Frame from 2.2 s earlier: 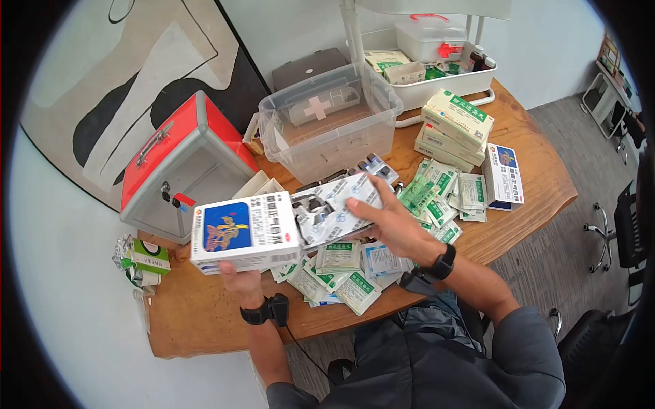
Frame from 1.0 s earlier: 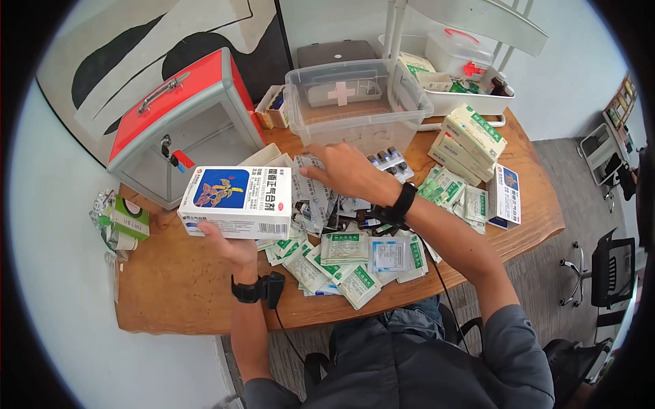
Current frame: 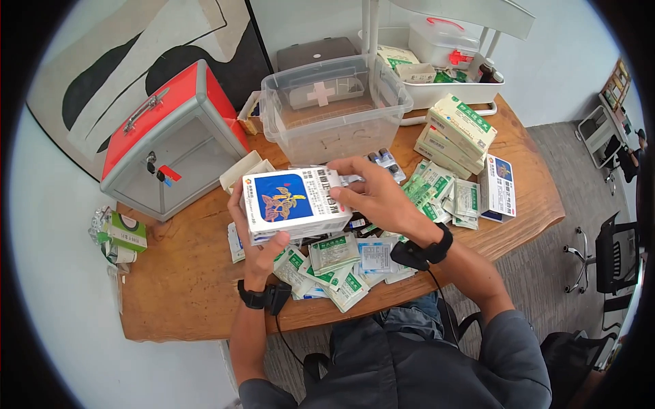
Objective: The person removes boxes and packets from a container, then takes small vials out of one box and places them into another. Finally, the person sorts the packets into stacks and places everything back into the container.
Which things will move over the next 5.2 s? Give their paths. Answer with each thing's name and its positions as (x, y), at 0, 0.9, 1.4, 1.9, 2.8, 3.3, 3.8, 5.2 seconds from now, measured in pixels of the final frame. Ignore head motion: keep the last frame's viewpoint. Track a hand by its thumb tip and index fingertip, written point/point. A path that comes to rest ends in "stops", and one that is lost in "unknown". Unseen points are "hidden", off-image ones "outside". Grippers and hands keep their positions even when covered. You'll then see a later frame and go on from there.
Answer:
white and blue medicine box: (294, 202) (505, 183) (498, 184) (498, 172) stops
opened foil blister trays: (299, 203) (297, 202) (297, 202) (297, 202) (297, 202) (297, 202) (298, 197) (319, 196)
foil-backed tray of vials: (383, 164) (383, 164) (383, 164) (383, 164) (383, 164) (383, 164) (360, 176) (379, 166)
left hand: (286, 233)/(242, 179) (226, 202)/(218, 194) (232, 200)/(221, 189) (254, 201)/(244, 189) (251, 200)/(234, 183) (289, 212)/(271, 200) (317, 225)/(282, 204) (333, 228)/(306, 187)
right hand: (334, 191)/(332, 169) (536, 171)/(535, 165) (523, 173)/(521, 164) (469, 144)/(479, 119) (441, 146)/(448, 119) (363, 195)/(361, 164) (373, 192)/(367, 163) (386, 151)/(390, 127)

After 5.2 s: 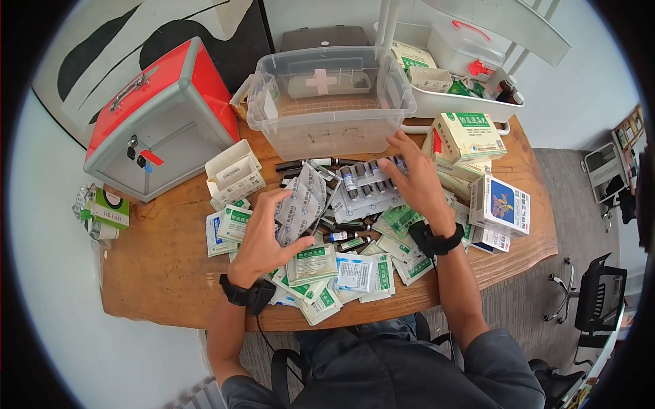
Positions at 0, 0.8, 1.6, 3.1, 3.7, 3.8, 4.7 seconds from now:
opened foil blister trays: (301, 203) (297, 206) (297, 202) (308, 208) (296, 243) stops
foil-backed tray of vials: (372, 179) (376, 179) (372, 178) (369, 165) stops
left hand: (312, 240)/(288, 192) (304, 236)/(282, 190) (304, 230)/(283, 191) (302, 227)/(292, 198) (276, 210)/(272, 199) stops
right hand: (382, 163)/(392, 137) (388, 180)/(400, 154) (390, 176)/(401, 158) (404, 171)/(409, 162) (423, 168)/(432, 153) (448, 169)/(457, 148) (490, 148)/(494, 133)

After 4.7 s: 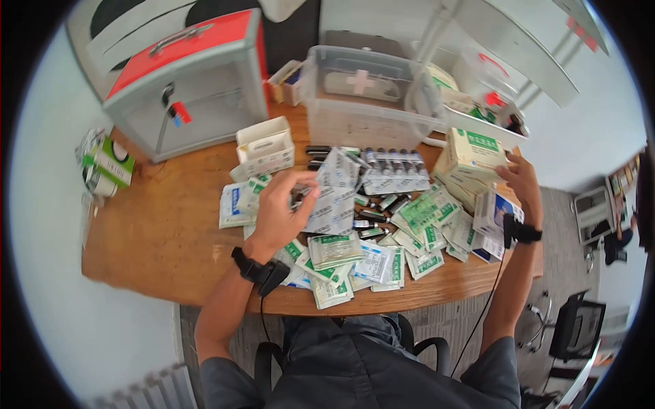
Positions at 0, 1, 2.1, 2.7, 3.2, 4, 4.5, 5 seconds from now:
cream and green medicine box: (478, 153) (354, 177) (338, 181) (332, 183) (327, 178) (333, 194) (357, 203) (389, 179)
left hand: (313, 190)/(310, 176) (318, 190)/(294, 150) (311, 188)/(278, 143) (307, 183)/(276, 145) (302, 180)/(275, 143) (301, 181)/(284, 147) (338, 222)/(309, 154) (331, 216)/(303, 151)
right hand: (498, 168)/(502, 156) (394, 190)/(387, 188) (390, 196)/(386, 192) (387, 200)/(383, 191) (390, 198)/(385, 189) (386, 196)/(380, 197) (393, 199)/(384, 185) (418, 185)/(413, 165)

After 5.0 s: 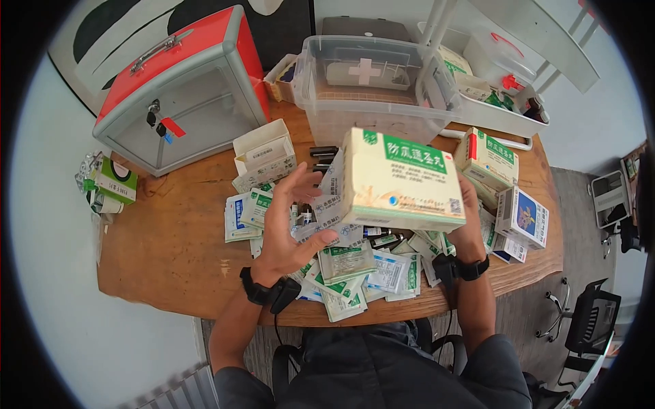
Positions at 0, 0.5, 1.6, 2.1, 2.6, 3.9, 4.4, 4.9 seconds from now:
white and blue medicine box: (523, 217) (523, 217) (523, 217) (523, 217) (523, 217) (445, 207) (342, 200) (332, 190)
cream and green medicine box: (402, 181) (524, 137) (502, 142) (500, 147) stops
left hand: (337, 235)/(301, 162) (324, 206)/(314, 179) (335, 220)/(330, 194) (339, 231)/(336, 199) (329, 215)/(325, 195) (340, 227)/(324, 183) (313, 204)/(287, 155) (290, 190)/(288, 161)
right hand: (434, 189)/(429, 165) (534, 180)/(534, 162) (525, 163)/(522, 160) (510, 179)/(521, 161) (539, 214)/(553, 203) (497, 183)/(482, 187) (397, 193)/(389, 193) (434, 174)/(440, 153)

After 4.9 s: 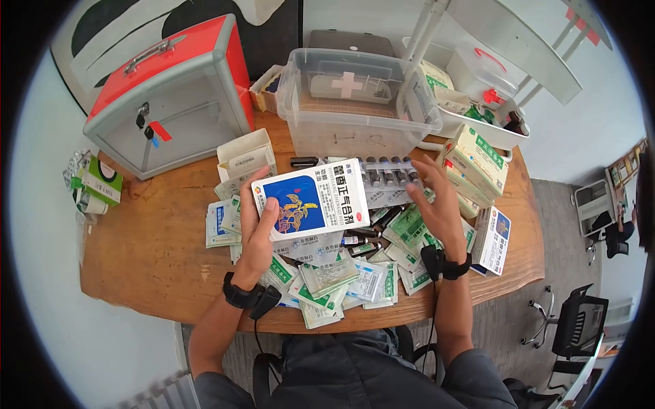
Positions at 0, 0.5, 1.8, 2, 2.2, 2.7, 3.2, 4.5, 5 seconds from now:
white and blue medicine box: (311, 199) (310, 200) (301, 199) (299, 201) (306, 210) (309, 202) (304, 199) (299, 193) (297, 192)
foil-backed tray of vials: (387, 172) (390, 175) (388, 183) (382, 201) (389, 207) (384, 194) (361, 184) stops
foil-backed tray of vials: (389, 195) (389, 195) (389, 195) (389, 195) (389, 195) (389, 195) (389, 195) (397, 188) (412, 172)
left hand: (270, 197)/(269, 169) (270, 196)/(270, 170) (258, 193)/(259, 165) (259, 194)/(260, 165) (266, 199)/(266, 171) (267, 194)/(270, 172) (261, 193)/(269, 172) (253, 188)/(261, 169) (250, 188)/(258, 169)
right hand: (411, 185)/(417, 164) (395, 196)/(404, 160) (432, 184)/(412, 187) (423, 183)/(401, 199) (402, 194)/(394, 212) (390, 202)/(379, 193) (409, 189)/(411, 167) (397, 216)/(406, 188) (447, 176)/(439, 176)

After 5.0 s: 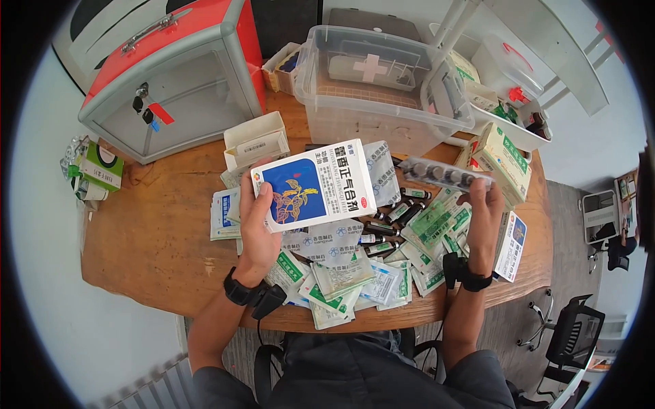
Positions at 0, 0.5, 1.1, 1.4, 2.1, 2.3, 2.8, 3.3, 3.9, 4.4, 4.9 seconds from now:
white and blue medicine box: (313, 185) (318, 190) (320, 194) (320, 192) (326, 201) (328, 203) (341, 210) (338, 205) (339, 205) (353, 210) (383, 198)
foil-backed tray of vials: (444, 175) (457, 173) (419, 185) (417, 186) (416, 197) (405, 197) (405, 196) hidden hidden hidden hidden
left hand: (261, 180)/(270, 158) (268, 185)/(274, 161) (271, 186)/(275, 161) (270, 186)/(276, 160) (277, 189)/(281, 160) (277, 189)/(281, 160) (293, 200)/(292, 167) (294, 203)/(288, 167) (301, 204)/(285, 161) (316, 210)/(297, 164) (301, 224)/(293, 159)
right hand: (475, 178)/(466, 176) (498, 175)/(468, 175) (459, 178)/(442, 194) (458, 180)/(440, 191) (446, 192)/(432, 183) (420, 211)/(419, 174) (398, 221)/(405, 173) (392, 227)/(394, 188) (397, 222)/(406, 173) (395, 229)/(406, 175) (417, 201)/(410, 172)

